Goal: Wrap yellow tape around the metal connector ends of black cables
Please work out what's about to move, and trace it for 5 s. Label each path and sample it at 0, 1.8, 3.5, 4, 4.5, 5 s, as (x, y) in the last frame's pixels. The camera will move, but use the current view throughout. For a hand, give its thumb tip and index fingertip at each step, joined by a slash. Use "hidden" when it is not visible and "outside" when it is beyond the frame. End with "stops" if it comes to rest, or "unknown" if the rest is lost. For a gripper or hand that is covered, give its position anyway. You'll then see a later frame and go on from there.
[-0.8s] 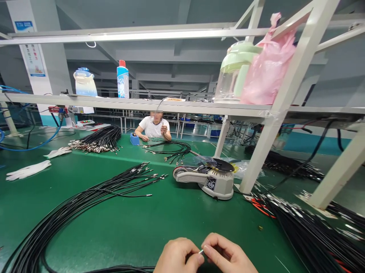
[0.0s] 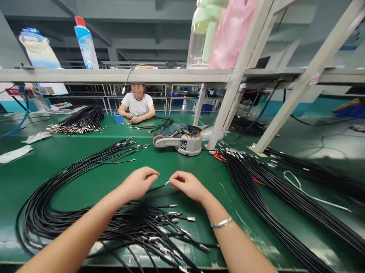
bundle of black cables: (39, 212) (41, 146) (18, 248) (40, 207) (28, 196) (27, 207)
left hand: (157, 176)/(160, 177) (35, 128)/(21, 128) (42, 201)/(34, 208) (64, 155)/(64, 151) (91, 187)/(97, 180) (105, 181)/(99, 193)
right hand: (170, 181)/(171, 184) (84, 242)/(56, 267) unknown

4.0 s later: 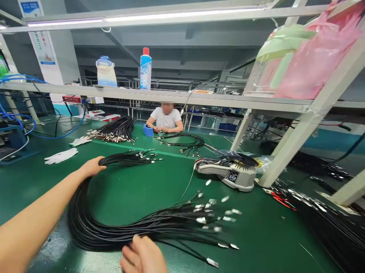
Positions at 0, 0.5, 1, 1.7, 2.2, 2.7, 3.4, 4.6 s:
bundle of black cables: (86, 226) (86, 216) (86, 233) (89, 236) (87, 237) (92, 228) stops
black cable with metal connector: hidden hidden hidden hidden outside (137, 266) (161, 261) (157, 259)
left hand: (109, 167)/(107, 162) (139, 215)/(141, 204) (154, 211)/(145, 224) (171, 216)/(160, 218) (165, 228)/(164, 209) (207, 261)/(208, 257) (244, 240)/(237, 241) (246, 262)/(244, 258)
right hand: (132, 230)/(133, 235) (246, 271)/(240, 260) (224, 218)/(216, 213) (252, 206)/(243, 201) (233, 237)/(226, 235) outside (245, 231)/(239, 233) (246, 249)/(252, 251)

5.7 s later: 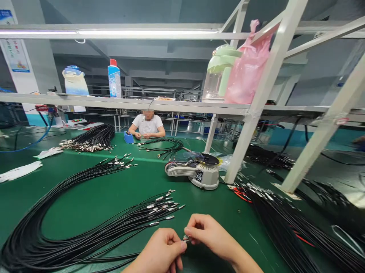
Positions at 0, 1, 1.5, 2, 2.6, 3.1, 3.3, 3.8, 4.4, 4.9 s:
black cable with metal connector: (117, 267) (162, 238) (180, 226) outside outside outside outside outside outside outside
piece of yellow tape: hidden hidden (198, 166) (188, 253) (188, 248) (186, 242) (187, 242) (184, 242) (187, 241) (186, 246)
right hand: (183, 229)/(188, 233) (202, 161)/(201, 163) (200, 169)/(197, 170) (189, 246)/(188, 254) (187, 244)/(188, 257) (188, 243)/(187, 255) (187, 243)/(188, 255) (187, 245)/(180, 242) (188, 243)/(186, 249) (189, 249)/(186, 252)

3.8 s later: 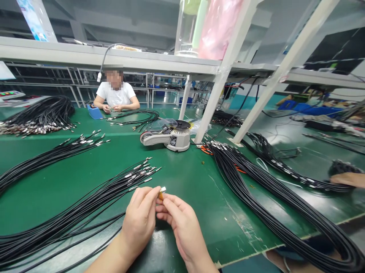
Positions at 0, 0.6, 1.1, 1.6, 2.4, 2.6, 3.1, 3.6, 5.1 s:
black cable with metal connector: (97, 251) (96, 256) (82, 268) (72, 267) (79, 257) (79, 257) (71, 262) outside outside
piece of yellow tape: (161, 196) (163, 194) (162, 198) (163, 198) (171, 210) (172, 210) (176, 222) (179, 234) hidden
left hand: (154, 199)/(162, 189) (157, 198)/(160, 194) (161, 197)/(160, 205) (163, 197)/(160, 208) (170, 210)/(168, 219) (170, 212)/(172, 217) (181, 228)/(175, 238) (167, 238)/(168, 245) (182, 255)/(182, 262)
right hand: (163, 197)/(158, 197) (164, 195)/(163, 200) (165, 199)/(162, 202) (165, 199)/(164, 203) (179, 205)/(173, 202) (178, 206)/(180, 214) (180, 227)/(183, 235) (185, 230)/(187, 239) (188, 251)/(188, 258)

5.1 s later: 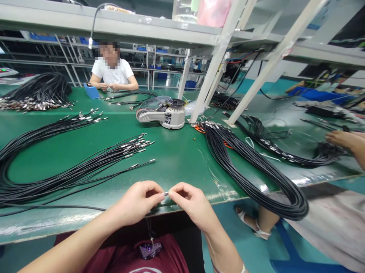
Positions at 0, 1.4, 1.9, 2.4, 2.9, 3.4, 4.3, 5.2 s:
black cable with metal connector: (80, 190) (114, 174) (106, 175) (97, 176) (88, 177) (86, 175) (81, 176) (82, 180)
piece of yellow tape: hidden hidden hidden (185, 106) (150, 161) (148, 159) (148, 159) (146, 155)
left hand: (165, 194)/(165, 201) (153, 155)/(155, 161) unknown
right hand: (170, 192)/(169, 198) (186, 135)/(184, 138) (186, 104)/(186, 106) (184, 102)/(184, 104) (150, 164)/(148, 162) (151, 163)/(148, 160) (149, 160)/(147, 158) (148, 159)/(149, 165)

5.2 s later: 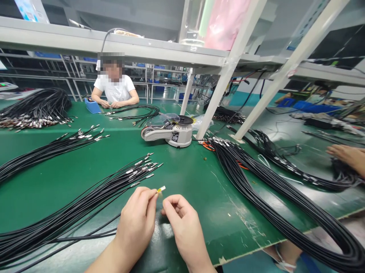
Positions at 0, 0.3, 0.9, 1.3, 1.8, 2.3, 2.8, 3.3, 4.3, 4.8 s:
black cable with metal connector: (77, 241) (79, 240) (80, 240) (82, 240) (79, 241) (73, 243) (62, 246) (56, 253) (66, 252) (55, 265)
piece of yellow tape: (159, 191) (160, 193) (161, 195) (160, 197) (159, 197) (160, 197) (162, 202) (165, 226) (175, 224) (175, 232)
left hand: (154, 197)/(160, 195) (154, 197)/(159, 197) (156, 196)/(159, 202) (157, 197)/(158, 206) (160, 196)/(156, 208) (160, 196)/(157, 208) (162, 206)/(159, 213) (166, 227)/(163, 240) (163, 213)/(171, 201) (165, 235)/(169, 240)
right hand: (163, 198)/(163, 205) (167, 193)/(165, 198) (163, 197)/(161, 203) (163, 199)/(161, 205) (163, 197)/(162, 205) (163, 198)/(162, 206) (164, 202)/(165, 210) (167, 225)/(168, 223) (180, 220)/(181, 227) (181, 229)/(181, 237)

